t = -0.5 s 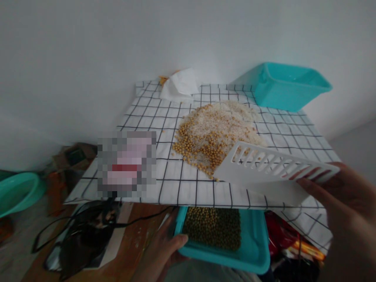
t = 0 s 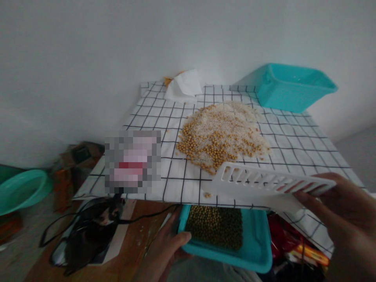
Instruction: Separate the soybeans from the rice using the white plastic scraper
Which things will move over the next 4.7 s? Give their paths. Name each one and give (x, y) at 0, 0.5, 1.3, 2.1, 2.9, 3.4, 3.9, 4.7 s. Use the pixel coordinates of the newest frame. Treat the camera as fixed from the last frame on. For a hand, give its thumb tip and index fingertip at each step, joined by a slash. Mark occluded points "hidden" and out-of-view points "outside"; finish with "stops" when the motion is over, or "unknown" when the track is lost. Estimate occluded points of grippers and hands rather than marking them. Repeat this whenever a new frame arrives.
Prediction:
white slotted plastic scraper: (268, 186) (276, 191) hidden (259, 179) (252, 183) (257, 162) (259, 184) (266, 149)
shallow teal tray of beans: (224, 233) (223, 232) (220, 230) (217, 228) (215, 226) (214, 226) (205, 221) (218, 227)
left hand: (190, 229)/(186, 209) (190, 227)/(186, 207) (188, 227)/(180, 209) (187, 225)/(183, 209) (185, 223)/(181, 205) (183, 221)/(179, 205) (177, 219)/(176, 203) (186, 221)/(181, 207)
right hand: (296, 191)/(295, 186) (305, 197)/(311, 187) unknown

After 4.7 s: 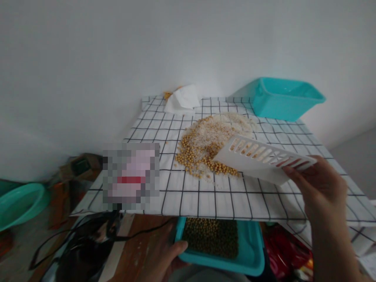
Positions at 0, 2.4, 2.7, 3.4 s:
white slotted plastic scraper: (262, 159) (268, 195) (296, 178) (306, 188)
right hand: (283, 169)/(291, 165) (292, 198)/(299, 194) (319, 190)/(337, 185) (330, 200)/(343, 196)

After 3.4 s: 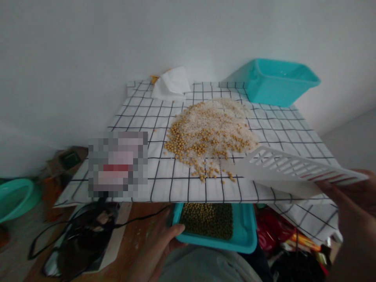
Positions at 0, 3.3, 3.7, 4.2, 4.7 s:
white slotted plastic scraper: (294, 171) (257, 173) (257, 172) (245, 131) (228, 139)
shallow teal tray of beans: (214, 225) (205, 222) stops
left hand: (185, 221)/(178, 199) (175, 222)/(173, 202) (176, 221)/(174, 200) (178, 220)/(172, 202) (173, 218)/(172, 202)
right hand: (315, 180)/(328, 176) (281, 179)/(288, 172) (279, 175)/(287, 169) (264, 139)/(271, 137) (250, 139)/(255, 134)

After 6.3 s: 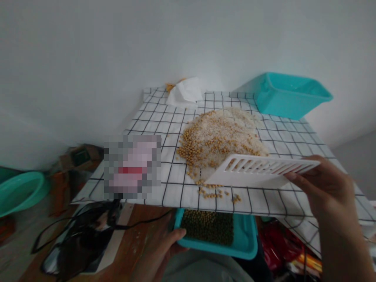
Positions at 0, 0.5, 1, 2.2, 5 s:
white slotted plastic scraper: (258, 171) (253, 177) (253, 180) (273, 168) (265, 171)
left hand: (183, 226)/(180, 204) (186, 226)/(180, 203) (185, 228)/(181, 209) (183, 227)/(177, 206) (178, 215)/(180, 208)
right hand: (283, 173)/(290, 168) (278, 182)/(283, 179) (277, 185)/(281, 182) (295, 178)/(303, 176) (285, 178)/(293, 176)

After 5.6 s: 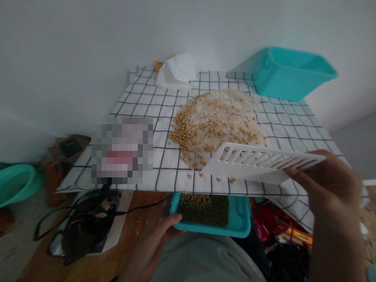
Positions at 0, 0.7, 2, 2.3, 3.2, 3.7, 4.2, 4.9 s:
white slotted plastic scraper: (258, 163) (254, 164) (249, 169) (245, 152) (254, 144) (290, 151) (299, 164) (258, 170)
shallow teal tray of beans: (209, 214) (209, 213) (204, 211) (204, 212) (205, 212) (220, 215) (216, 214) (214, 214)
right hand: (282, 170)/(292, 164) (278, 171)/(286, 165) (272, 172)/(279, 164) (266, 160)/(274, 155) (274, 153)/(284, 149) (312, 163)/(329, 159) (321, 175)/(339, 172) (284, 179)/(290, 175)

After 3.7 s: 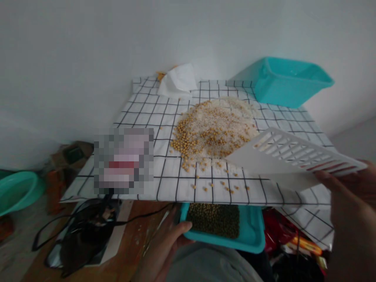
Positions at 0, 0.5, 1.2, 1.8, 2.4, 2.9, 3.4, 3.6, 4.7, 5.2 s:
white slotted plastic scraper: (290, 159) (300, 172) (259, 178) (252, 176) (274, 158) (273, 143) (258, 142) (262, 144) hidden (310, 200)
shallow teal tray of beans: (222, 225) (218, 224) (215, 224) (202, 219) (202, 219) (206, 220) (214, 222) (216, 223) (241, 225) (233, 226)
left hand: (190, 220)/(188, 204) (188, 217)/(184, 205) (182, 218)/(179, 199) (175, 216)/(169, 195) (173, 216)/(165, 192) (175, 217)/(169, 194) (183, 217)/(176, 198) (187, 218)/(182, 199) (209, 217)/(207, 204) (200, 217)/(198, 208)
right hand: (313, 171)/(329, 167) (323, 184)/(341, 181) (285, 188)/(291, 184) (277, 182)/(281, 180) (296, 170)/(308, 165) (293, 157)/(308, 153) (280, 148)/(289, 144) (285, 152)/(295, 149) unknown

